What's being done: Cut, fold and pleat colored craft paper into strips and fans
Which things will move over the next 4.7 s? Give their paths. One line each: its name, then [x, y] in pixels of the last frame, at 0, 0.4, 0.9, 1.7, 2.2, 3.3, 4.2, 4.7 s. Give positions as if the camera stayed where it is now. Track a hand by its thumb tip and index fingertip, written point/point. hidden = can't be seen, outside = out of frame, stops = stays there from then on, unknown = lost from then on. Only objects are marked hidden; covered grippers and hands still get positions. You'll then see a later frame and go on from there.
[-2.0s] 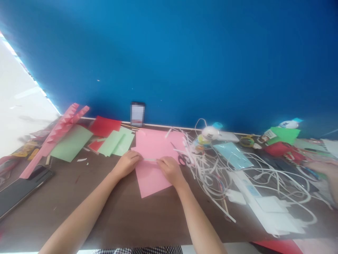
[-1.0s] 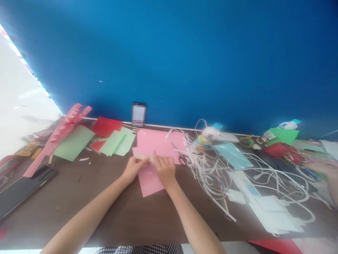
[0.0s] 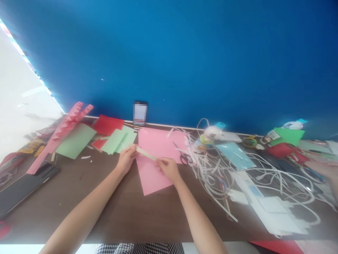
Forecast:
pleated pink and pale green paper: [147, 155] [149, 156] [151, 150] [151, 152] [147, 157] [148, 162] [148, 158] [150, 160]
left hand: [136, 145]/[138, 145] [136, 146]/[135, 144] [139, 148]/[138, 145] [144, 152]/[142, 144] [146, 155]/[149, 153] [146, 154]/[146, 152] [144, 153]/[147, 155] [147, 159]/[147, 154]
right hand: [157, 159]/[156, 165] [157, 163]/[157, 153] [162, 158]/[163, 156] [160, 159]/[161, 157] [156, 168]/[147, 164] [151, 169]/[149, 169] [151, 165]/[159, 170] [153, 164]/[157, 165]

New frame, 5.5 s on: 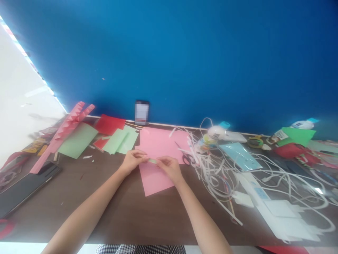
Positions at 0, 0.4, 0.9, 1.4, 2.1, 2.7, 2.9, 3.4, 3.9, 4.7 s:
pleated pink and pale green paper: [152, 160] [152, 159] [152, 159] [151, 159] [151, 162] [150, 157] [150, 156] [153, 157] [151, 156] [150, 153]
left hand: [148, 158]/[146, 156] [148, 158]/[146, 156] [149, 158]/[148, 154] [150, 159]/[150, 153] [150, 161]/[152, 153] [144, 152]/[144, 148] [143, 151]/[143, 147] [144, 152]/[145, 148] [144, 152]/[144, 150] [141, 149]/[142, 148]
right hand: [157, 162]/[157, 160] [158, 159]/[159, 158] [158, 159]/[159, 160] [155, 161]/[155, 161] [159, 158]/[161, 156] [163, 157]/[166, 158] [163, 157]/[167, 157] [167, 155]/[169, 156] [152, 164]/[156, 159] [155, 162]/[154, 160]

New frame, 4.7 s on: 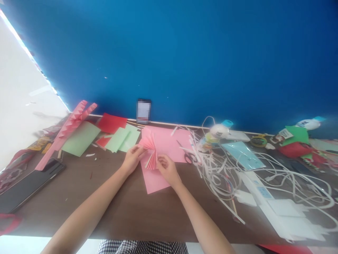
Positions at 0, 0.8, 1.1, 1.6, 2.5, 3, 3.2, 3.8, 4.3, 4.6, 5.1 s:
pleated pink and pale green paper: [152, 152] [150, 153] [149, 155] [149, 153] [150, 155] [151, 156] [150, 154] [150, 156] [148, 155] [148, 155] [150, 159]
left hand: [143, 147]/[144, 147] [150, 153]/[153, 152] [151, 154]/[153, 153] [148, 153]/[149, 151] [150, 155]/[152, 154] [151, 157]/[151, 154] [149, 154]/[150, 152] [151, 154]/[154, 155] [149, 154]/[152, 156] [149, 153]/[151, 155] [151, 155]/[153, 154]
right hand: [157, 161]/[157, 158] [154, 164]/[153, 160] [153, 165]/[153, 160] [158, 161]/[156, 158] [154, 165]/[152, 154] [152, 168]/[152, 154] [154, 165]/[151, 155] [156, 165]/[149, 158] [155, 167]/[151, 160] [158, 163]/[155, 162] [162, 160]/[160, 162]

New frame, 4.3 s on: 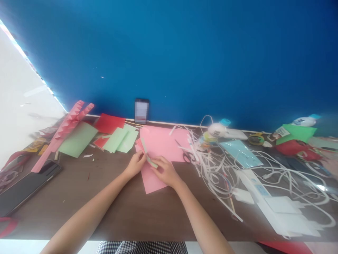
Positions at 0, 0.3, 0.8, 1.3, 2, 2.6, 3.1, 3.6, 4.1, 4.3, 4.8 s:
pleated pink and pale green paper: [146, 155] [146, 155] [148, 159] [150, 166] [147, 157] [147, 155] [150, 154] [152, 159] [153, 160] [154, 160] [154, 157]
left hand: [148, 154]/[150, 156] [147, 153]/[149, 155] [149, 155]/[151, 154] [151, 164]/[153, 165] [147, 154]/[150, 152] [146, 153]/[149, 151] [148, 156]/[147, 151] [151, 161]/[152, 159] [152, 163]/[154, 161] [151, 163]/[154, 160] [149, 157]/[151, 153]
right hand: [154, 167]/[149, 160] [156, 163]/[153, 162] [161, 160]/[158, 162] [161, 161]/[158, 163] [160, 161]/[158, 163] [155, 165]/[153, 162] [155, 164]/[153, 164] [155, 162]/[153, 160] [156, 162]/[153, 163] [157, 162]/[156, 160] [160, 159]/[159, 162]

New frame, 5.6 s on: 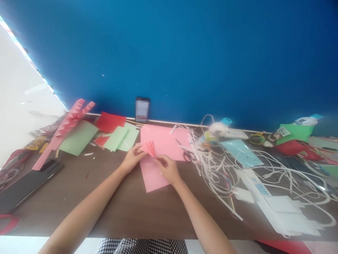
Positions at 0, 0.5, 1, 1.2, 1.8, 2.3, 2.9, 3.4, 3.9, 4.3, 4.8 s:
left hand: [147, 153]/[148, 145] [147, 152]/[149, 143] [142, 147]/[144, 141] [142, 146]/[143, 142] [142, 147]/[143, 142] [145, 149]/[145, 145] [150, 160]/[152, 154] [151, 161]/[152, 155] [151, 161]/[152, 156] [152, 160]/[152, 154] [151, 158]/[152, 158]
right hand: [156, 161]/[156, 160] [158, 158]/[158, 159] [163, 155]/[166, 152] [164, 153]/[168, 151] [165, 153]/[166, 152] [158, 157]/[158, 156] [160, 158]/[160, 158] [158, 161]/[156, 161] [156, 163]/[152, 163] [156, 164]/[151, 164] [157, 162]/[153, 161]

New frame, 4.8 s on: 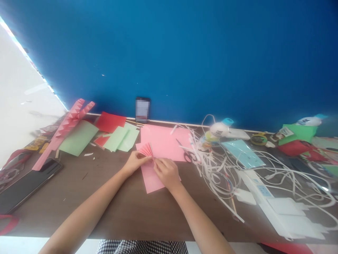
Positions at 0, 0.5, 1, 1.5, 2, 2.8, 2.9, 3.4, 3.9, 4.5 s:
left hand: [151, 158]/[152, 158] [152, 160]/[152, 158] [152, 159]/[152, 157] [148, 154]/[150, 154] [145, 149]/[148, 148] [148, 155]/[149, 148] [148, 156]/[149, 150] [152, 160]/[152, 155] [150, 159]/[151, 153] [148, 157]/[147, 153]
right hand: [157, 163]/[153, 162] [158, 162]/[154, 162] [158, 162]/[153, 161] [154, 161]/[155, 156] [159, 157]/[161, 153] [160, 156]/[160, 153] [159, 158]/[159, 154] [154, 162]/[154, 159] [153, 167]/[151, 158] [158, 161]/[155, 158]

